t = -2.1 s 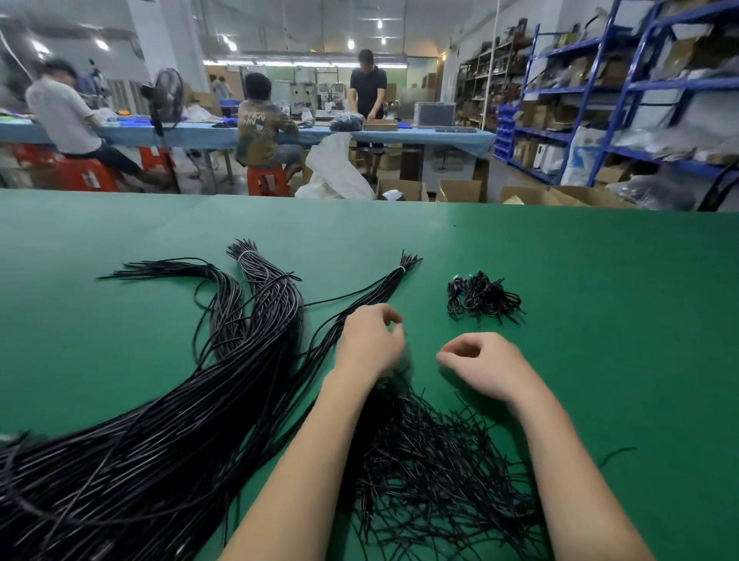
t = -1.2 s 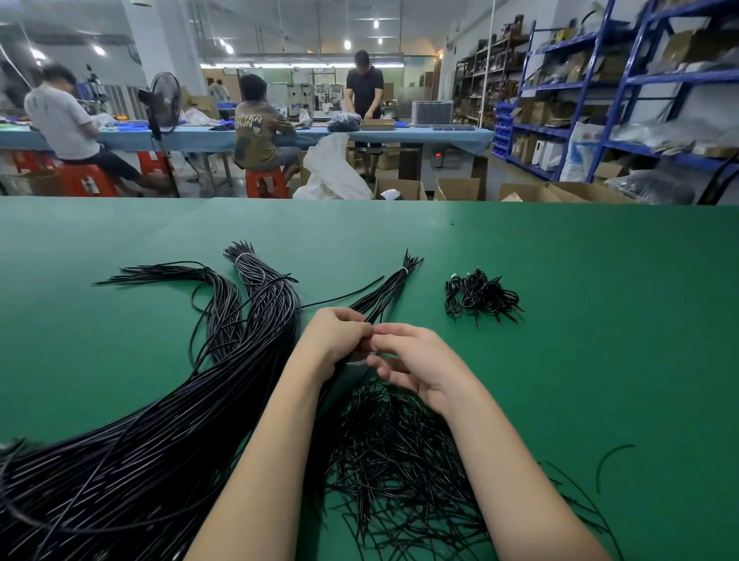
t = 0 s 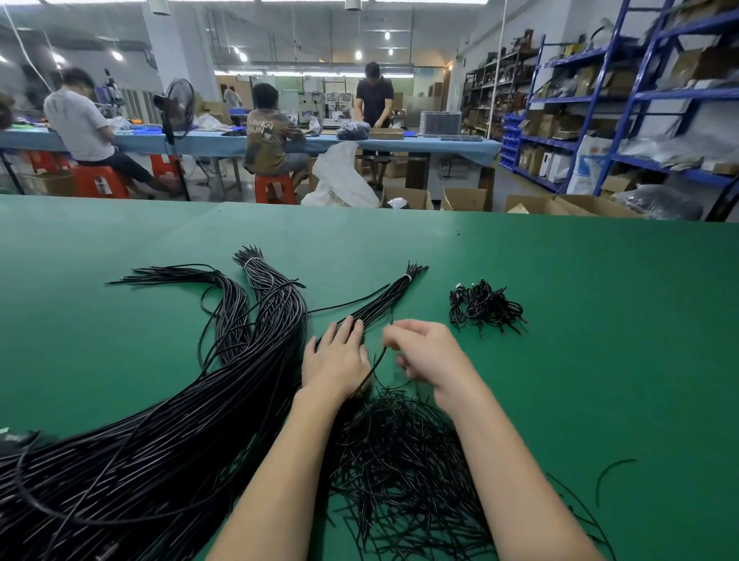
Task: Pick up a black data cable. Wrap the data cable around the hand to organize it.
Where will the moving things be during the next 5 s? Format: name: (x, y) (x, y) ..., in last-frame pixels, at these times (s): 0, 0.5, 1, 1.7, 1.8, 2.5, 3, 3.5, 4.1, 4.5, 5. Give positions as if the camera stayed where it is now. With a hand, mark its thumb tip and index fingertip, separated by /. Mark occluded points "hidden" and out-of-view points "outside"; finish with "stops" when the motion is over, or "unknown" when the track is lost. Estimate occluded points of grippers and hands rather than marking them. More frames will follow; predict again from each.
black USB data cable: (385, 349) (461, 295) (423, 321) (531, 285) (544, 275) (543, 193) (509, 194) (517, 228) (588, 238) (509, 349) (498, 352)
left hand: (360, 342)/(357, 314) (359, 340)/(356, 312) (360, 341)/(357, 313) (406, 318)/(399, 289) (408, 318)/(400, 296) (403, 311)/(393, 296) (407, 291)/(402, 286) (456, 259)/(436, 309) (462, 252)/(477, 263) (434, 269)/(446, 275) (448, 286)/(472, 280)
right hand: (382, 340)/(382, 329) (475, 281)/(475, 273) (391, 342)/(381, 348) (537, 267)/(510, 298) (542, 278)/(519, 312) (565, 193)/(519, 214) (541, 211)/(502, 229) (541, 236)/(513, 244) (587, 239)/(565, 237) (504, 341)/(553, 370) (459, 335)/(463, 343)

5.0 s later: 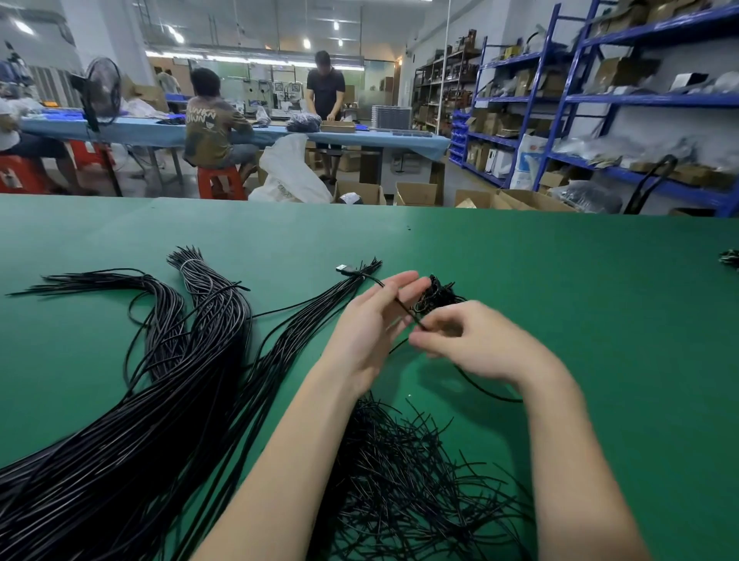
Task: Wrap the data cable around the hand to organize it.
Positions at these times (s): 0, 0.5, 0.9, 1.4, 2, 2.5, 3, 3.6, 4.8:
black USB data cable: (445, 350) (422, 378) (428, 380) (421, 365) (393, 334) (379, 332) (399, 342) (379, 329) (392, 334)
left hand: (395, 286)/(419, 279) (374, 268)/(418, 270) (374, 268)/(424, 270) (360, 260)/(420, 256) (409, 296)/(448, 329) (359, 266)/(416, 275) (410, 300)/(446, 331) (368, 265)/(433, 288) (422, 311)/(435, 307)
right hand: (407, 336)/(411, 344) (388, 366)/(376, 374) (395, 358)/(394, 387) (407, 364)/(420, 390) (410, 289)/(405, 294) (389, 352)/(412, 398) (419, 307)/(424, 322) (406, 368)/(424, 391) (408, 340)/(424, 345)

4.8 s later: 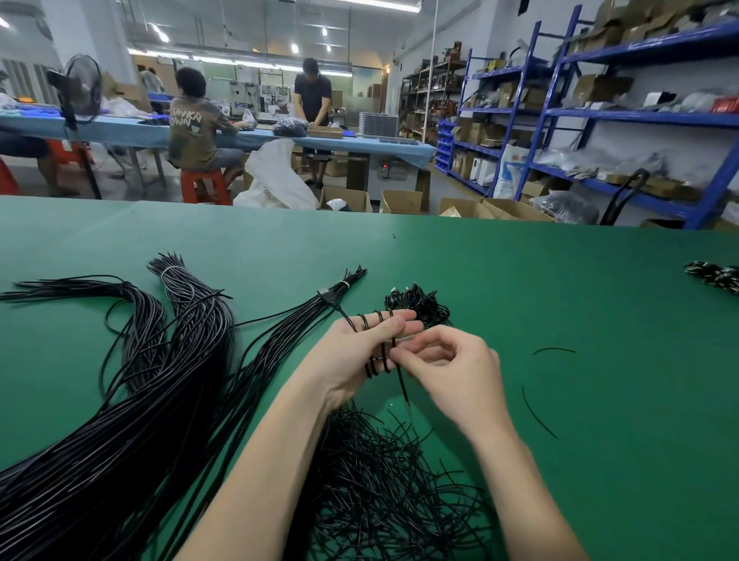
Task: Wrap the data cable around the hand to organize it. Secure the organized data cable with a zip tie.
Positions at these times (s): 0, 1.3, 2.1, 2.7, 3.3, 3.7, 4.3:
black USB data cable: (375, 344) (401, 342) (400, 332) (393, 344) (398, 335) (398, 338) (403, 340)
left hand: (405, 321)/(417, 317) (413, 323)/(421, 337) (405, 313)/(411, 322) (411, 325)/(422, 335) (409, 338)/(422, 352) (401, 329)/(418, 329) (412, 335)/(427, 342)
right hand: (391, 350)/(406, 354) (392, 302)/(398, 316) (413, 306)/(401, 304) (403, 310)/(394, 306) (393, 315)/(395, 311) (396, 316)/(396, 318) (394, 310)/(404, 330)

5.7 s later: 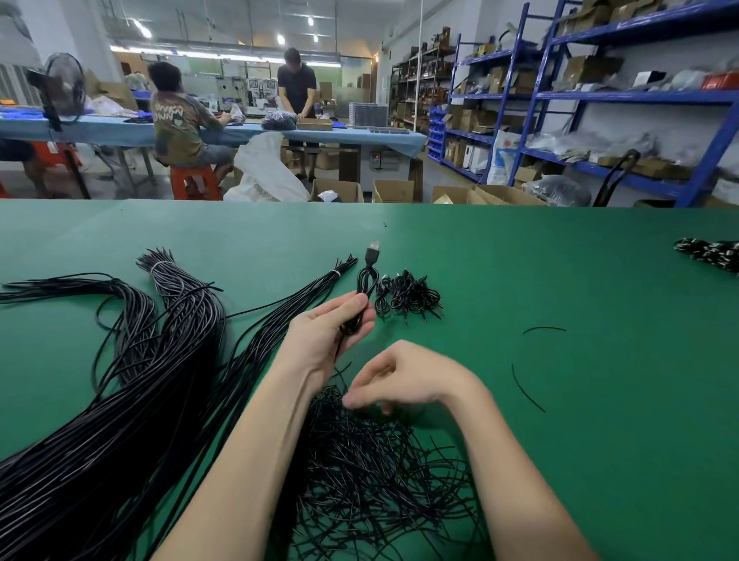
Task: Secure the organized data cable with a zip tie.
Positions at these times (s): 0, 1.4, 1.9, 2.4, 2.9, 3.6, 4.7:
black USB data cable: (363, 296) (387, 293) (394, 297) (389, 299) (388, 294) (423, 400) (385, 317)
black twist tie: hidden (377, 278) (391, 304) (390, 303) (389, 297) (402, 378) (389, 313)
left hand: (367, 305)/(369, 301) (386, 300)/(380, 303) (386, 301)/(381, 310) (384, 300)/(391, 306) (384, 297)/(391, 294) (408, 396)/(411, 391) (387, 316)/(388, 313)
right hand: (343, 404)/(353, 401) (390, 298)/(388, 301) (390, 309)/(391, 312) (392, 309)/(388, 312) (394, 300)/(389, 302) (408, 388)/(404, 391) (392, 316)/(392, 315)

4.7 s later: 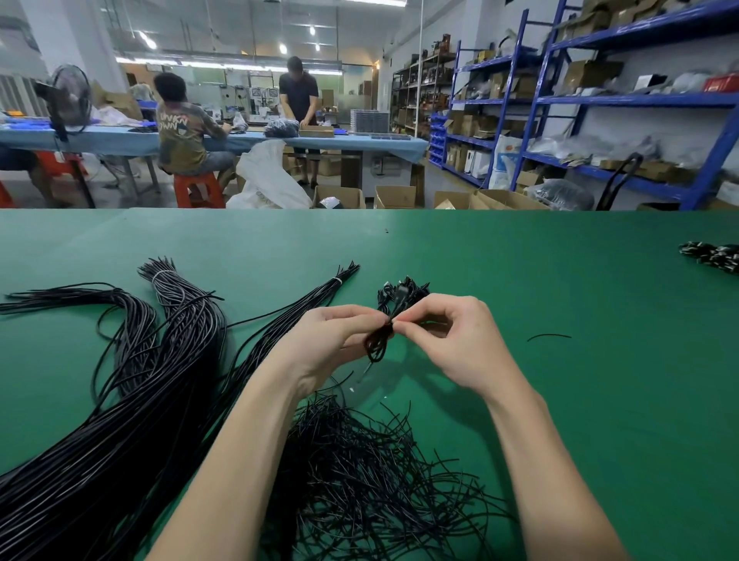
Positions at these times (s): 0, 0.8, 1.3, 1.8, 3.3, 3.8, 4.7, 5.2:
black USB data cable: (387, 327) (393, 322) (393, 328) (393, 338) (386, 315) (382, 325) (383, 331) (379, 309)
black twist tie: (390, 323) (394, 314) (394, 320) (396, 333) (390, 308) (391, 322) (391, 329) (381, 308)
left hand: (388, 327)/(389, 323) (390, 320)/(386, 308) (392, 329)/(390, 314) (396, 339)/(400, 325) (389, 314)/(393, 309) (393, 329)/(386, 317) (389, 327)/(396, 317) (382, 309)/(389, 300)
right hand: (394, 326)/(393, 326) (402, 315)/(393, 309) (401, 320)/(394, 316) (398, 340)/(395, 323) (396, 310)/(393, 306) (389, 320)/(391, 325) (395, 329)/(396, 326) (381, 305)/(388, 301)

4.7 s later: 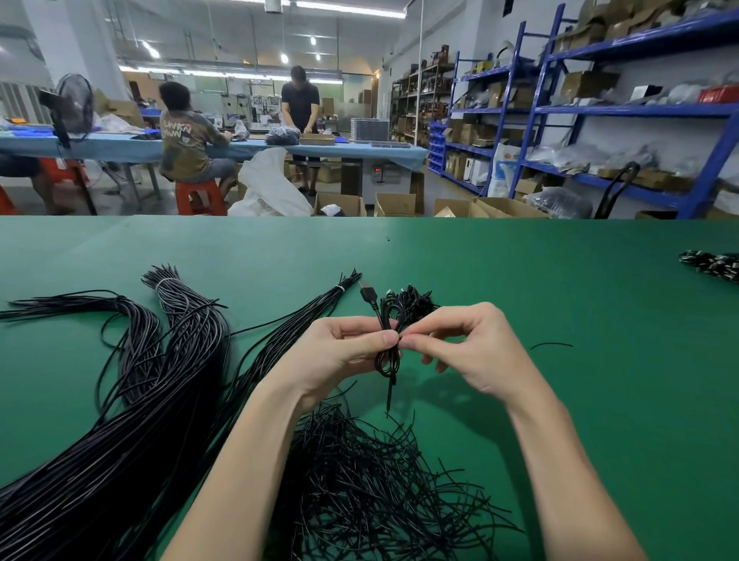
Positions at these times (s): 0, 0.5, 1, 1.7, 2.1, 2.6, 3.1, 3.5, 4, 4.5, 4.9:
black USB data cable: (389, 340) (385, 319) (391, 324) (384, 327) (379, 340) (374, 331) (380, 322) (376, 317) (374, 322) (384, 322) (378, 315)
black twist tie: (397, 339) (387, 318) (396, 317) (390, 323) (389, 338) (380, 331) (388, 318) (384, 316) (381, 325) (389, 316) (384, 314)
left hand: (395, 337)/(401, 326) (388, 319)/(394, 309) (397, 323)/(404, 311) (389, 321)/(384, 324) (390, 336)/(393, 322) (384, 327)/(387, 327) (388, 318)/(386, 311) (383, 313)/(385, 309) (383, 315)/(385, 316) (391, 316)/(387, 314) (382, 308)/(385, 309)
right hand: (401, 339)/(402, 335) (388, 315)/(394, 311) (399, 310)/(396, 317) (392, 322)/(393, 320) (394, 337)/(393, 347) (381, 333)/(390, 333) (394, 314)/(396, 320) (388, 315)/(387, 326) (383, 330)/(389, 327) (395, 315)/(395, 321) (389, 314)/(387, 317)

